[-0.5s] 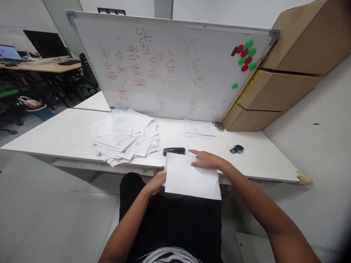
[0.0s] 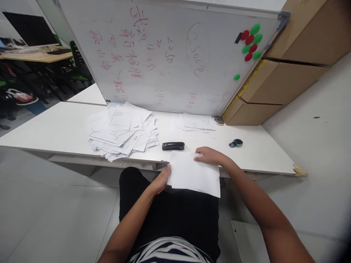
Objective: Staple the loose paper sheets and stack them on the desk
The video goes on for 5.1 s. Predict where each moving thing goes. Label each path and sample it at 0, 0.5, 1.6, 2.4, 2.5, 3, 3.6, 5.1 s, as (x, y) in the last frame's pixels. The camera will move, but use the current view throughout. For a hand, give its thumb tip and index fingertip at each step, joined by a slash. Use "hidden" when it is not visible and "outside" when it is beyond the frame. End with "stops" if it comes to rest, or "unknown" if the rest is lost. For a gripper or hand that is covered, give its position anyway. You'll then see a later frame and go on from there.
white paper sheets: (195, 174) (188, 152) (183, 146) (183, 150) (183, 151) (207, 163) (202, 172) (201, 171)
left hand: (171, 164)/(180, 172) (174, 159)/(173, 160) (172, 151)/(172, 152) (172, 155)/(173, 152) (172, 155)/(173, 152) (172, 145)/(174, 145) (179, 151)/(179, 146) (192, 138)/(185, 138)
right hand: (196, 159)/(196, 159) (201, 152)/(217, 129) (189, 152)/(188, 150) (192, 152)/(190, 150) (192, 153)/(190, 152) (213, 172)/(213, 175) (212, 180)/(211, 181) (211, 179)/(211, 182)

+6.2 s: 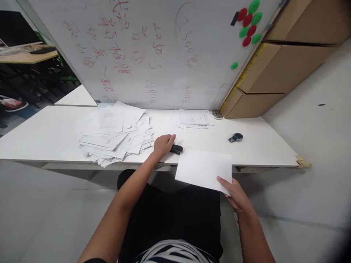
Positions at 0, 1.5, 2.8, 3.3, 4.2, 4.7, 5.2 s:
white paper sheets: (204, 170) (215, 120) (200, 117) (200, 116) (196, 119) stops
right hand: (217, 176)/(218, 179) (218, 134)/(220, 132) (212, 118)/(212, 117) (211, 117)/(212, 116) (195, 145)/(195, 139) (193, 139)/(194, 132) (195, 137)/(201, 129)

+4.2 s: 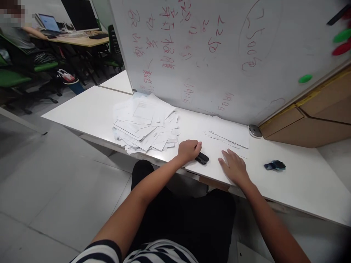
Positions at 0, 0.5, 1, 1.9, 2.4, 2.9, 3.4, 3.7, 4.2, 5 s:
white paper sheets: hidden hidden hidden (142, 110) (129, 104) (153, 110) (157, 111) (156, 111) (180, 128) (203, 160)
left hand: (200, 143)/(195, 150) (200, 142)/(195, 150) (201, 140)/(199, 142) (142, 118)/(137, 112) (122, 112)/(120, 113) (152, 124)/(153, 117) (155, 125)/(155, 125) (157, 122)/(157, 124) (154, 135)/(153, 133) (176, 152)/(176, 149)
right hand: (222, 157)/(223, 151) (220, 150)/(223, 143) (224, 150)/(233, 142) (224, 150)/(231, 145) (225, 150)/(231, 145) (226, 150)/(231, 145) (227, 151)/(231, 145) (228, 151)/(232, 145) (223, 157)/(235, 142) (239, 170)/(257, 153)

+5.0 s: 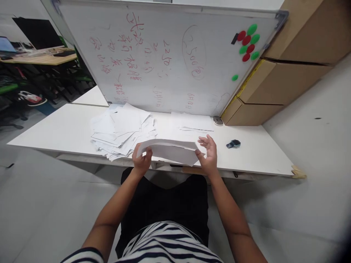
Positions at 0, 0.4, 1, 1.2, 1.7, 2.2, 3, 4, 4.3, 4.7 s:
white paper sheets: (171, 150) (176, 148) (180, 150) (181, 151) (180, 150) (180, 151) (180, 150) (203, 175) (199, 173) (197, 172)
left hand: (149, 149)/(150, 147) (155, 150)/(157, 148) (164, 152)/(164, 149) (167, 154)/(164, 144) (168, 153)/(169, 152) (167, 152)/(168, 151) (168, 151)/(168, 152) (176, 152)/(176, 147) stops
right hand: (196, 151)/(206, 136) (186, 155)/(195, 143) (192, 150)/(193, 142) (194, 151)/(194, 146) (189, 155)/(189, 153) (190, 155)/(189, 154) (187, 154)/(188, 154) (210, 182)/(211, 181) (207, 181)/(207, 180) (205, 179)/(205, 179)

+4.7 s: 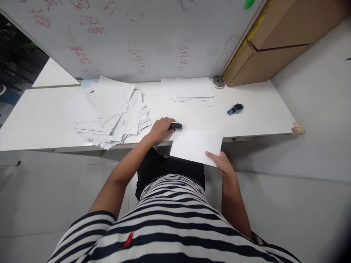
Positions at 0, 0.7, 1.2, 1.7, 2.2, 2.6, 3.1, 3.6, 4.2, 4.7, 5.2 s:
white paper sheets: (196, 146) (197, 146) (197, 145) (198, 149) (218, 147) (210, 145) (201, 119) (192, 89) stops
black stapler: (173, 126) (177, 127) (173, 128) (173, 128) (173, 127) (173, 127) (168, 123) (169, 122) (168, 123) stops
left hand: (173, 131)/(175, 123) (189, 119)/(186, 110) (188, 120)/(184, 109) (177, 124)/(176, 118) (174, 130)/(173, 122) (174, 130)/(172, 124) (171, 126)/(167, 120) (171, 126)/(167, 121) (171, 126)/(167, 121) (171, 126)/(167, 121) (171, 126)/(168, 117)
right hand: (205, 152)/(205, 150) (206, 151)/(206, 150) (206, 152)/(205, 151) (210, 153)/(209, 153) (229, 154)/(228, 150) (221, 151)/(220, 149) (212, 125)/(212, 124) (203, 88)/(203, 88) unknown

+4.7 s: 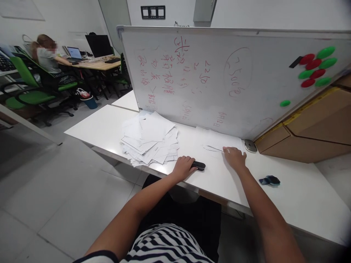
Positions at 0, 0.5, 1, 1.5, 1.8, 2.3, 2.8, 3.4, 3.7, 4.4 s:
white sheets with punched holes: hidden hidden (157, 127) (154, 125) (152, 124) (145, 121) (179, 158) (202, 165) (205, 165) (200, 164)
left hand: (197, 168)/(195, 162) (197, 169)/(197, 159) (160, 140)/(152, 129) (157, 138)/(151, 132) (149, 134)/(148, 130) (144, 133)/(143, 133) (170, 174)/(162, 177) (179, 177)/(178, 170) (178, 170)/(177, 171) (187, 166)/(185, 160)
right hand: (225, 148)/(225, 149) (213, 169)/(217, 161) (213, 169)/(215, 161) (213, 169)/(216, 161) (213, 169)/(216, 161) (213, 169)/(216, 161) (209, 184)/(210, 169) (216, 184)/(213, 183) (219, 185)/(214, 186) (217, 181)/(214, 178)

